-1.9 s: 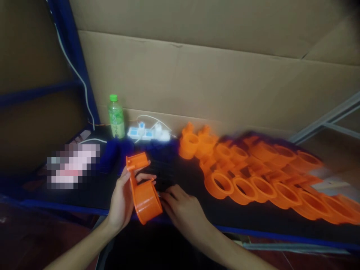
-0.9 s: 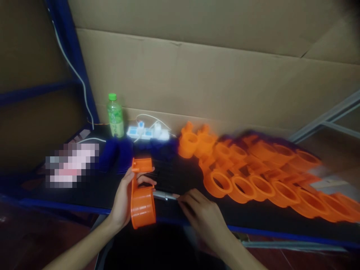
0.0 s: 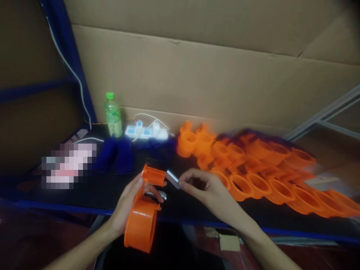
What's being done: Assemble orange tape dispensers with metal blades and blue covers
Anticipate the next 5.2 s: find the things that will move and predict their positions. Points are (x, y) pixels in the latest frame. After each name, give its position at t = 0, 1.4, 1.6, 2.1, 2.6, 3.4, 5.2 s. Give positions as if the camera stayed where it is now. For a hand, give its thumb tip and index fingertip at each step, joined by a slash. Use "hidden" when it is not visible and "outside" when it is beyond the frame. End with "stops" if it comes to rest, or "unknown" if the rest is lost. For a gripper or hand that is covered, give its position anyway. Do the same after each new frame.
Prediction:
orange tape dispenser body: (143, 210) (132, 204) (131, 203) (136, 202) (145, 214) (136, 211) hidden
metal cutter blade: (173, 178) (138, 161) (138, 160) (140, 161) (147, 168) (141, 166) hidden
small black roller: hidden hidden hidden (166, 163) (147, 173) (142, 172) hidden
left hand: (144, 174)/(160, 179) (131, 168)/(146, 172) (130, 167)/(145, 172) (134, 169)/(145, 170) (146, 178)/(150, 173) (137, 168)/(152, 177) unknown
right hand: (180, 180)/(180, 184) (157, 167)/(156, 163) (159, 168)/(157, 164) (165, 166)/(163, 161) (160, 178)/(151, 171) (161, 145)/(158, 146) (156, 193)/(150, 173)

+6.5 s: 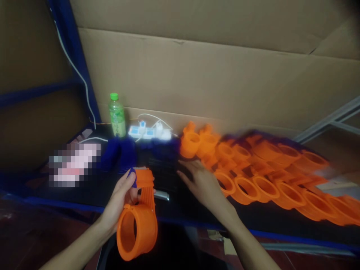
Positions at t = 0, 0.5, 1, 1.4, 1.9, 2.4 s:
orange tape dispenser body: (139, 216) (138, 219) (142, 215) (147, 199) (153, 206) (156, 207)
small blue end cap: (132, 178) (134, 181) (134, 180) (125, 175) (131, 180) (136, 181)
blue plastic cover: hidden hidden (129, 146) (143, 154) (156, 182) (160, 187)
left hand: (136, 171)/(144, 169) (136, 175)/(144, 169) (139, 175)/(142, 170) (130, 168)/(131, 159) (136, 172)/(135, 159) (143, 177)/(139, 163)
right hand: (180, 170)/(178, 162) (172, 163)/(170, 156) (132, 143)/(134, 136) (154, 156)/(146, 148) (154, 194)/(154, 183) (157, 195)/(159, 186)

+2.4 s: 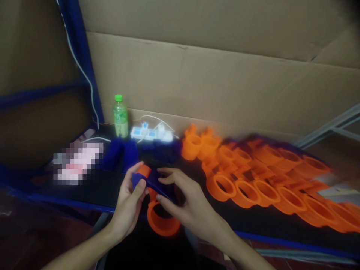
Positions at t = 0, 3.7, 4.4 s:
orange tape dispenser body: (158, 207) hidden (249, 154)
orange tape dispenser body: (234, 157) (232, 139) (139, 194)
left hand: (145, 177)/(141, 163) (145, 177)/(146, 171) (131, 169)/(142, 171)
right hand: (159, 195)/(162, 186) (229, 144)/(235, 151) (166, 201)/(159, 193)

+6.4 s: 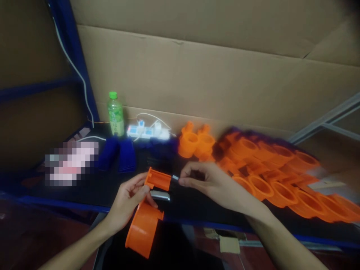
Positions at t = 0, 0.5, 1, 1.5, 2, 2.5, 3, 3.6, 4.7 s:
orange tape dispenser body: (147, 214) (149, 222) (151, 224) (143, 209) (142, 202) (151, 204) (151, 212) (143, 219) (146, 207)
metal cutter blade: (176, 178) (169, 181) (161, 179) (150, 165) (145, 162) (146, 162) (149, 167) (146, 169) (134, 164)
small black roller: hidden hidden hidden hidden hidden (163, 165) (150, 172) (145, 176) (137, 170)
left hand: (149, 184)/(154, 172) (156, 190)/(159, 178) (159, 191)/(162, 180) (145, 177)/(147, 168) (141, 173)/(144, 167) (146, 177)/(145, 168) (149, 181)/(150, 171) (148, 180)/(148, 175) (137, 167)/(139, 166)
right hand: (178, 177)/(183, 183) (174, 180)/(178, 184) (162, 177)/(166, 180) (162, 154)/(164, 156) (168, 164)/(167, 161) (168, 167)/(165, 161) (158, 175)/(152, 171) (159, 184)/(147, 182) (153, 155)/(154, 154)

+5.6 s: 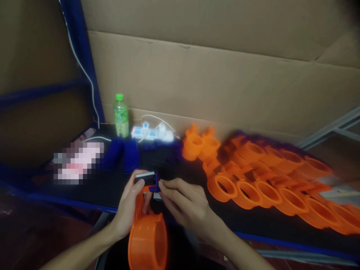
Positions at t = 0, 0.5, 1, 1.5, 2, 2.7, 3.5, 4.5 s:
orange tape dispenser body: (147, 229) (145, 234) (146, 237) (158, 221) (140, 218) (149, 209) (151, 206) (153, 208)
metal cutter blade: (145, 174) (147, 179) (148, 180) hidden hidden hidden hidden (138, 188)
small blue end cap: (156, 184) (158, 192) (155, 195) (140, 178) (130, 178) (128, 180) (131, 180) (138, 209)
blue plastic cover: hidden hidden hidden hidden (132, 150) (148, 175) (158, 187) (168, 209)
left hand: (145, 177)/(150, 174) (150, 188)/(152, 180) (143, 190)/(152, 177) (139, 178)/(145, 165) (130, 168)/(140, 162) (132, 171)/(137, 161) (137, 173)/(136, 159) (156, 214)/(143, 164)
right hand: (165, 193)/(159, 189) (166, 200)/(165, 200) (166, 199)/(156, 199) (152, 183)/(148, 177) (135, 149)/(137, 143) (151, 185)/(147, 172) (156, 197)/(154, 184) (162, 195)/(159, 182)

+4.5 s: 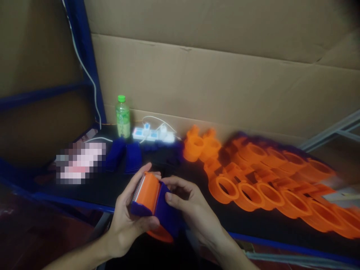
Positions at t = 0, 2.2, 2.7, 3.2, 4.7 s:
orange tape dispenser body: (211, 146) (211, 146) (213, 145) (221, 133) (149, 203)
left hand: (158, 214)/(145, 165) (151, 180)/(160, 181) (152, 181)/(160, 183) (150, 176)/(157, 170) (149, 176)/(154, 166)

